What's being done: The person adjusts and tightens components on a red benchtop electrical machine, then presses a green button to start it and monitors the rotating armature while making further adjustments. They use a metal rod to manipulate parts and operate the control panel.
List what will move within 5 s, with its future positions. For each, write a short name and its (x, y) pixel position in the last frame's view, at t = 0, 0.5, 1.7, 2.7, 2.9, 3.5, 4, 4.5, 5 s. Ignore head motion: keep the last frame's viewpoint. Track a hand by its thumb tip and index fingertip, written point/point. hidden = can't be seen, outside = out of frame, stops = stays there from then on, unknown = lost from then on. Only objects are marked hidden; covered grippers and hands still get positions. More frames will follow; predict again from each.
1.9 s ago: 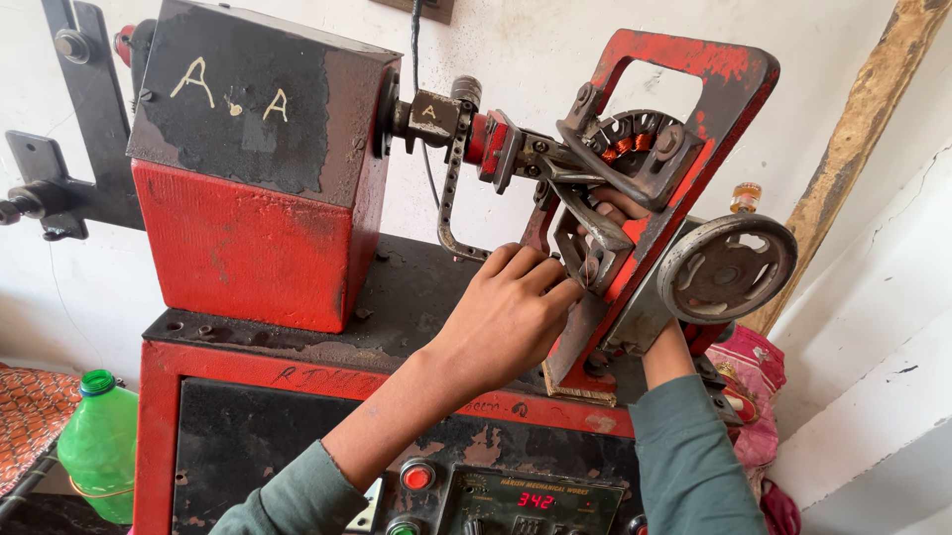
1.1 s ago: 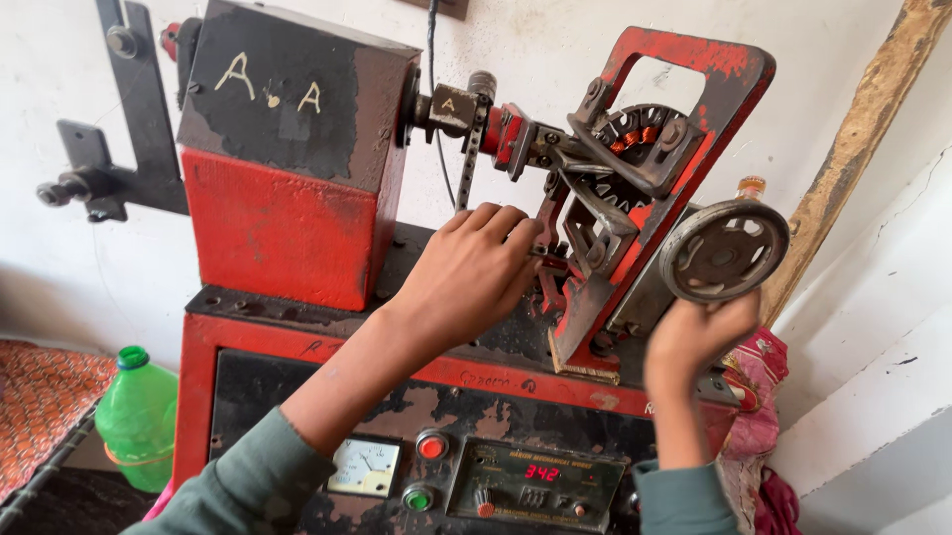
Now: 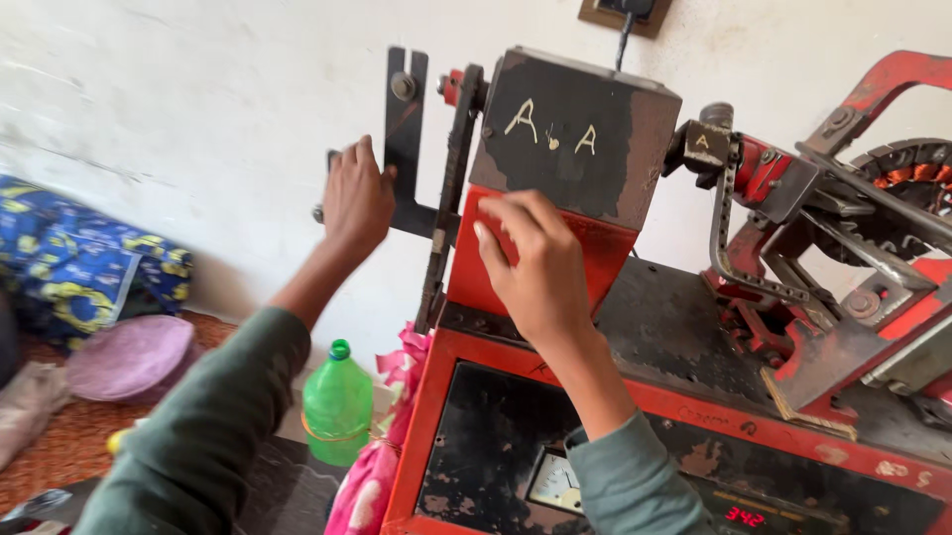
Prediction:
thin copper wire: hidden hidden hidden (390, 116) (386, 85) (387, 95) (381, 121) (375, 142) (363, 157)
left hand: (391, 168)/(366, 139) (379, 139)/(378, 148) (368, 163)/(351, 132) (398, 112)/(389, 121) (387, 82)/(381, 93) (387, 89)/(383, 103) (383, 114)/(381, 125) (377, 140)/(375, 150) (366, 154)/(364, 157)
right hand: (481, 228)/(485, 204) (458, 199)/(455, 178) (463, 179)/(462, 157) (471, 182)/(474, 161) (471, 183)/(474, 163) (471, 184)/(475, 164) (469, 183)/(474, 163) (469, 182)/(475, 162) (474, 178)/(482, 160)

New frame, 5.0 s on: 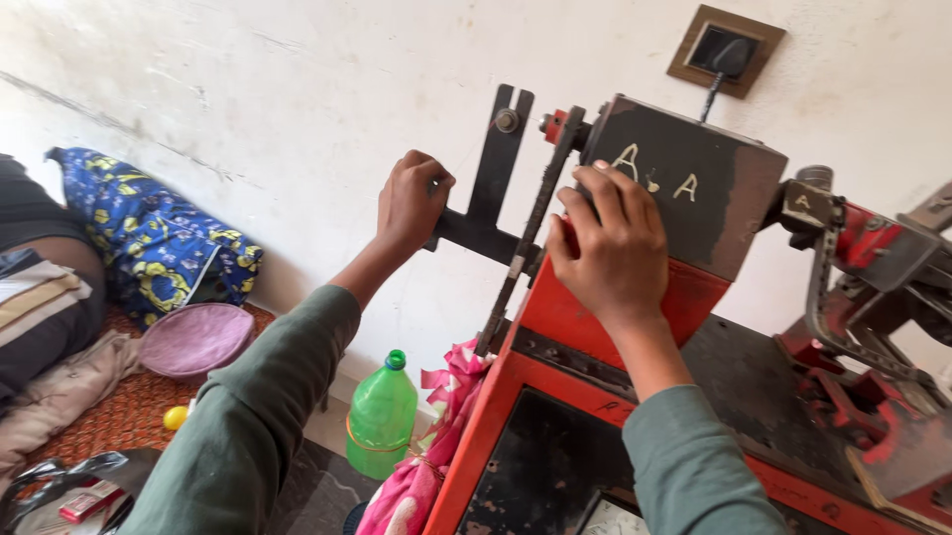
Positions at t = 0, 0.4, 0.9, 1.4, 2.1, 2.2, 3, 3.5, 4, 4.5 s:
thin copper wire: (449, 181) (407, 211) (419, 260) (405, 272) (401, 276) (401, 277) (396, 296) (392, 293) (395, 288) (400, 289)
left hand: (449, 179)/(447, 181) (410, 208)/(407, 190) (420, 257)/(423, 261) (409, 281)/(408, 283) (406, 290)/(401, 291) (405, 291)/(399, 293) (406, 279)/(403, 277) (397, 283)/(394, 281) (391, 290)/(390, 290) (389, 257)/(382, 227)
right hand: (558, 213)/(568, 197) (562, 212)/(569, 196) (431, 292)/(428, 272) (386, 298)/(413, 268) (373, 292)/(408, 262) (373, 293)/(407, 265) (364, 301)/(397, 301) (360, 306)/(392, 306) (359, 315)/(399, 288) (415, 312)/(423, 270)

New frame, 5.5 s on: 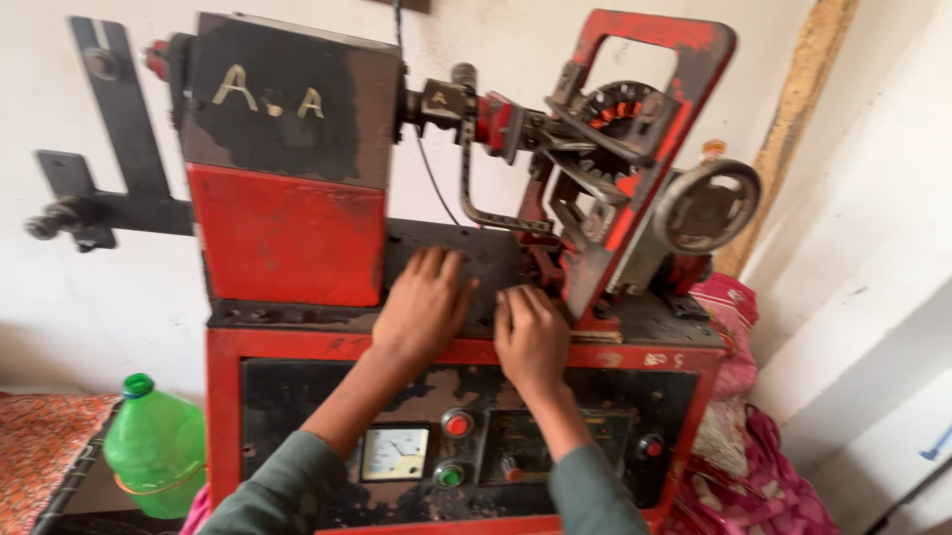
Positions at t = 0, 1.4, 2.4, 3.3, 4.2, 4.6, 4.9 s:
left hand: (473, 283)/(461, 260) (482, 374)/(485, 274) (483, 348)/(470, 264) (484, 357)/(462, 298) (482, 359)/(460, 300) (493, 356)/(473, 293) (475, 389)/(471, 311)
right hand: (504, 295)/(504, 299) (496, 294)/(501, 305) (494, 303)/(498, 309) (494, 304)/(496, 307) (515, 321)/(523, 314) (593, 305)/(618, 264) (595, 356)/(623, 311)

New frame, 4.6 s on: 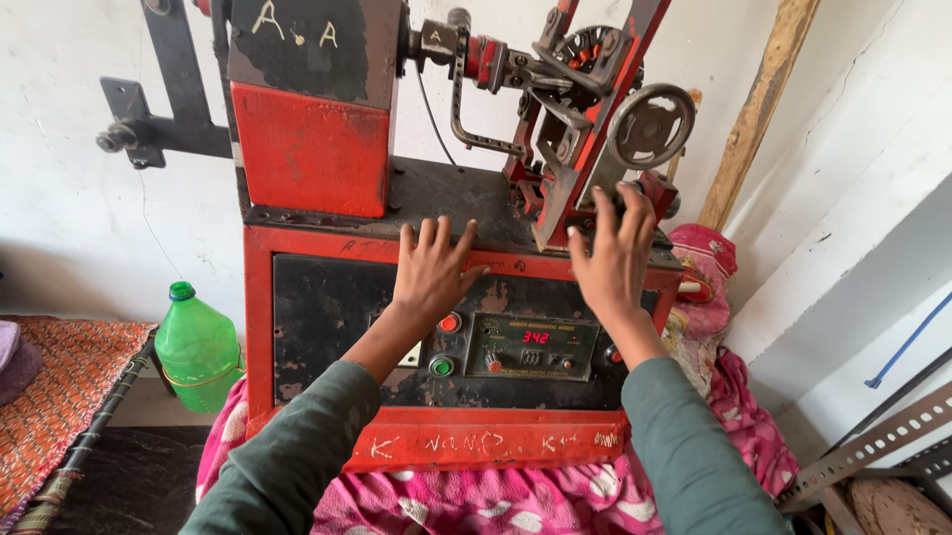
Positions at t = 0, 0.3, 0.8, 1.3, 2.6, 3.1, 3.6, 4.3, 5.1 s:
left hand: (482, 277)/(467, 222) (467, 305)/(464, 234) (455, 349)/(452, 280) (443, 334)/(425, 321) (448, 327)/(431, 321) (447, 325)/(427, 318) (449, 320)/(427, 316) (452, 322)/(431, 318) (442, 322)/(455, 294)
right hand: (572, 235)/(594, 195) (574, 283)/(600, 243) (583, 310)/(668, 288) (598, 335)/(673, 310) (556, 298)/(603, 260) (609, 338)/(677, 314) (608, 340)/(659, 312) (552, 302)/(621, 267) (518, 298)/(577, 239)

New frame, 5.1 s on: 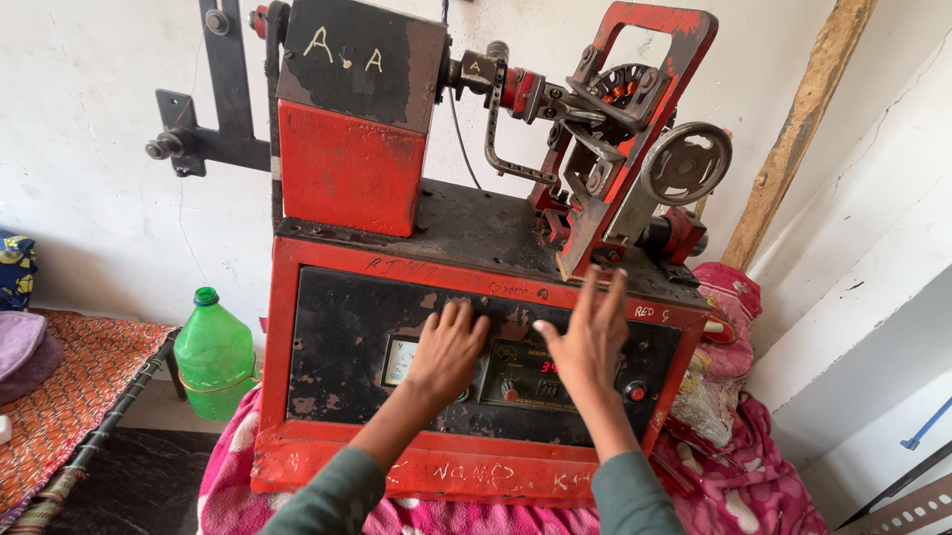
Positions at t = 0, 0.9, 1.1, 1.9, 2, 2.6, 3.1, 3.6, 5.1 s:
left hand: (457, 346)/(472, 319) (462, 342)/(473, 320) (465, 341)/(472, 327) (467, 340)/(473, 328) (465, 339)/(471, 327) (459, 346)/(470, 328) (459, 334)/(464, 319) (413, 280)/(374, 181) (240, 115)/(193, 75)
right hand: (536, 328)/(599, 272) (521, 335)/(568, 289) (522, 336)/(567, 289) (521, 336)/(564, 294) (520, 336)/(563, 294) (517, 337)/(564, 292) (519, 334)/(565, 293) (594, 306)/(611, 289) (704, 85)/(708, 28)

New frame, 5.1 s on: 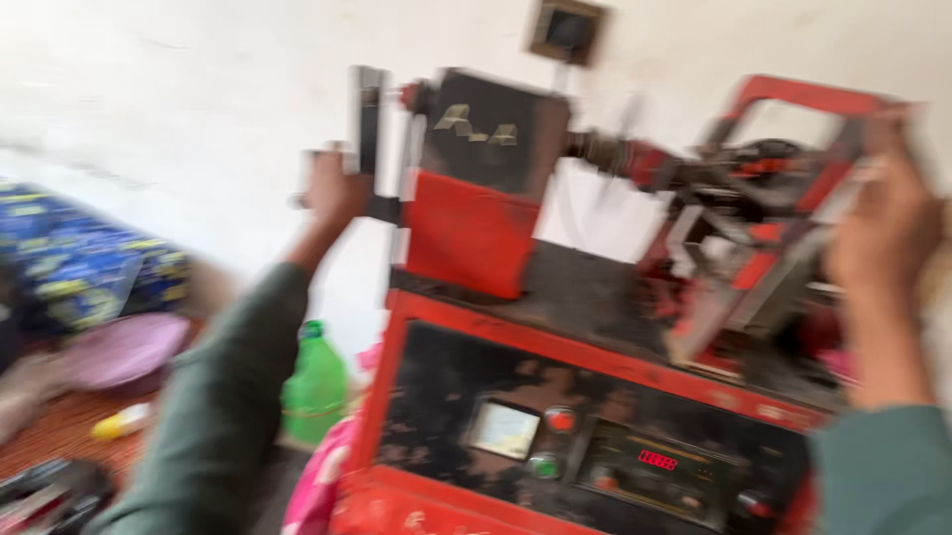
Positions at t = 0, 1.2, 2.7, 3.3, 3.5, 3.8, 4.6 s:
left hand: (368, 171)/(335, 136) (344, 148)/(341, 154) (343, 150)/(342, 157) (340, 157)/(342, 161) stops

